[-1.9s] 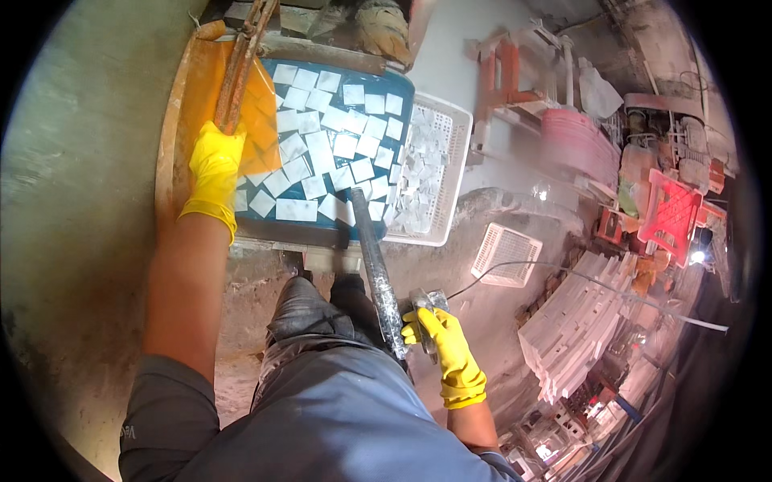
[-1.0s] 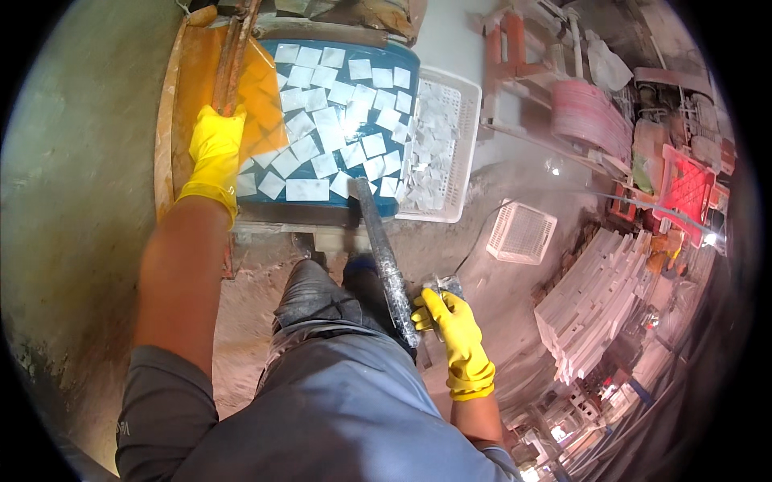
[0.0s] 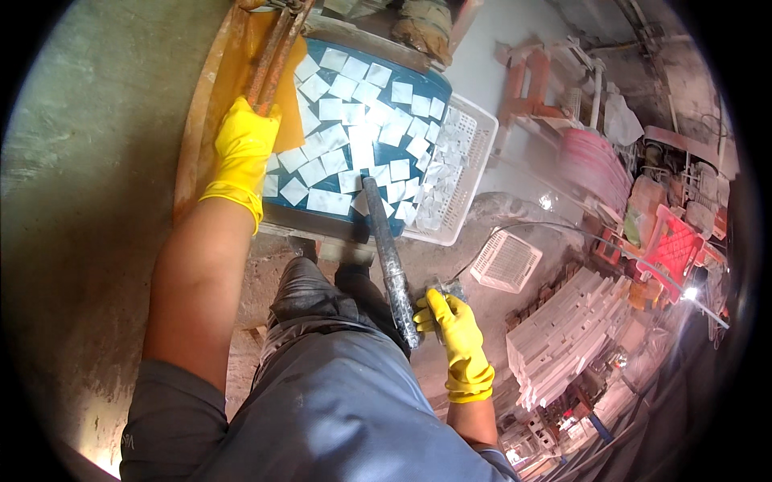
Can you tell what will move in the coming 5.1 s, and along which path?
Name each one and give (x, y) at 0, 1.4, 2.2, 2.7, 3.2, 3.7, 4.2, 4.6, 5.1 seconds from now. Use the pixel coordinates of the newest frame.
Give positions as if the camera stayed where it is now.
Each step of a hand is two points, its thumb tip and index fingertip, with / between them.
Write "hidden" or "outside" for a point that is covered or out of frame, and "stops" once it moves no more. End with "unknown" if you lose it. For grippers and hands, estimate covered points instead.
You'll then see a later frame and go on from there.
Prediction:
black corded LED work lamp: (394, 281) (388, 276) (383, 274) (368, 295) (386, 307) (392, 298) (406, 273) (417, 201) (406, 222)
left hand: (274, 108)/(251, 107) (270, 108)/(245, 105) (267, 108)/(242, 102) (260, 103)/(232, 100) (253, 97)/(227, 93) (251, 96)/(227, 93) (248, 99)/(224, 95) (242, 101)/(214, 97) (242, 105)/(215, 103)
right hand: (432, 293)/(422, 306) (425, 291)/(414, 303) (416, 289)/(408, 299) (398, 318)/(397, 320) (408, 317)/(396, 327) (412, 307)/(406, 318) (424, 272)/(424, 284) (438, 190)/(432, 210) (433, 219)/(421, 229)

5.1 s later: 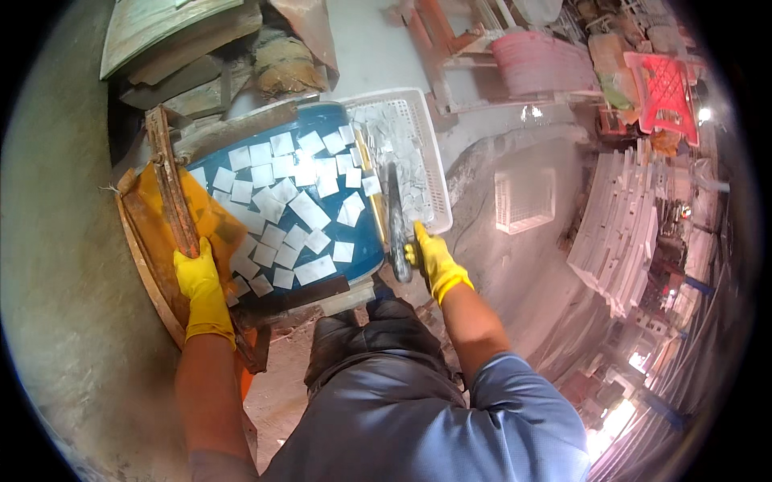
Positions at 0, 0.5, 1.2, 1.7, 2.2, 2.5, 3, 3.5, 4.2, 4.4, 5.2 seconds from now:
black corded LED work lamp: (398, 236) (424, 146) (93, 10) hidden hidden hidden (87, 31) (87, 31) (87, 31) hidden hidden
left hand: (203, 237)/(185, 246) (211, 242)/(191, 241) (216, 244)/(189, 246) (212, 242)/(192, 244) (210, 244)/(188, 241) (202, 236)/(185, 244) (249, 295)/(214, 285) (328, 401)/(325, 401) (329, 409)/(318, 408) (326, 406)/(318, 406) (334, 431)/(335, 427)
right hand: (415, 222)/(412, 235) (433, 167)/(438, 164) unknown

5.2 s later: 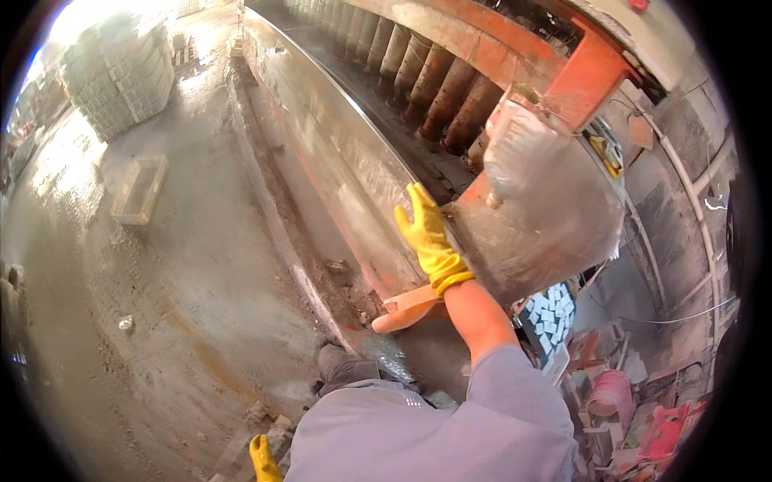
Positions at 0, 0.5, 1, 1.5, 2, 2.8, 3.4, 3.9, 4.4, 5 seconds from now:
left hand: (264, 437)/(262, 435) (226, 382)/(222, 384) (191, 265)/(186, 265) (168, 245)/(167, 248) (185, 175)/(185, 177) (169, 154)/(167, 159) (179, 106)/(178, 109) (165, 114)/(162, 118) (170, 97)/(167, 102) (204, 64)/(202, 67)
right hand: (398, 207)/(412, 186) (374, 165)/(396, 152) (348, 119)/(365, 114) (373, 116)/(376, 127) (380, 114)/(381, 123) (290, 45)/(296, 45) (306, 48)/(308, 53) (268, 33)/(272, 30) (266, 24)/(273, 27) (270, 22)/(273, 28)

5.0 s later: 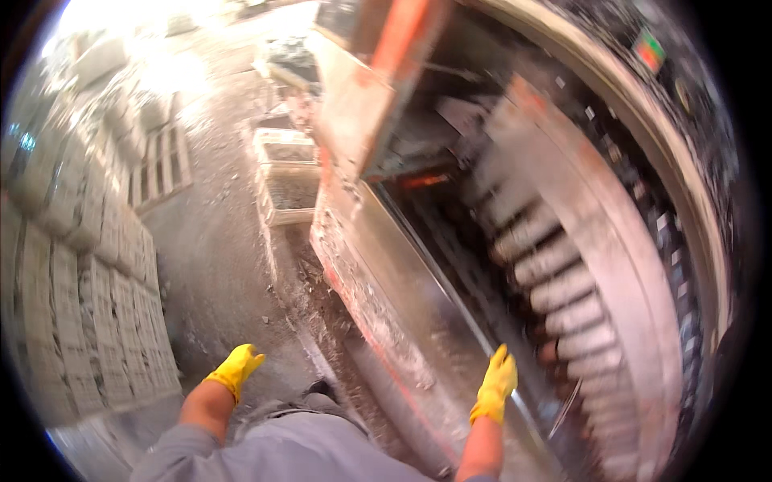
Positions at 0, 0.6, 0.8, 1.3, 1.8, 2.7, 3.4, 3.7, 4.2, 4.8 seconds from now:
left hand: (263, 359)/(254, 352) (404, 238)/(407, 213) (409, 225)/(408, 215) (406, 220)/(405, 222) (407, 215)/(406, 203) (407, 218)/(406, 207) (408, 221)/(407, 210) (405, 221)/(405, 210) (407, 220)/(406, 210) (404, 211)/(415, 202)
right hand: (500, 345)/(500, 358) (505, 342)/(511, 352) (501, 338)/(508, 350) (514, 358)/(516, 372) (521, 390)/(525, 398) (523, 376)/(525, 389) (522, 380)/(524, 393) stops

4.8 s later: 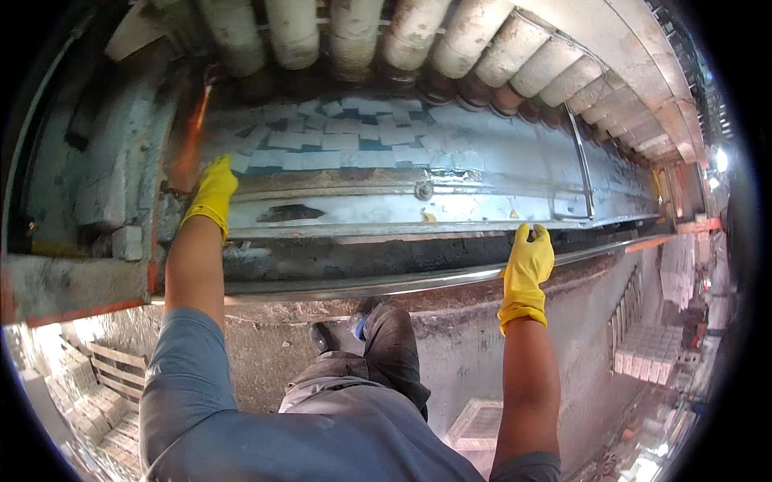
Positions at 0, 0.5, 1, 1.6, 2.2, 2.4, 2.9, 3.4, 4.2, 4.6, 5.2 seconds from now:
left hand: (230, 175)/(226, 152) (237, 187)/(232, 167) (224, 222)/(221, 200) (214, 242)/(201, 245) (207, 233)/(195, 232) (208, 232)/(195, 232) (209, 239)/(198, 236) (209, 242)/(199, 237) (209, 240)/(197, 234) stops
right hand: (526, 224)/(537, 228) (527, 223)/(539, 226) (528, 215)/(539, 217) (525, 207)/(535, 210) (527, 206)/(540, 210) (528, 205)/(542, 209) (530, 212)/(539, 215) (532, 219)/(541, 220) stops

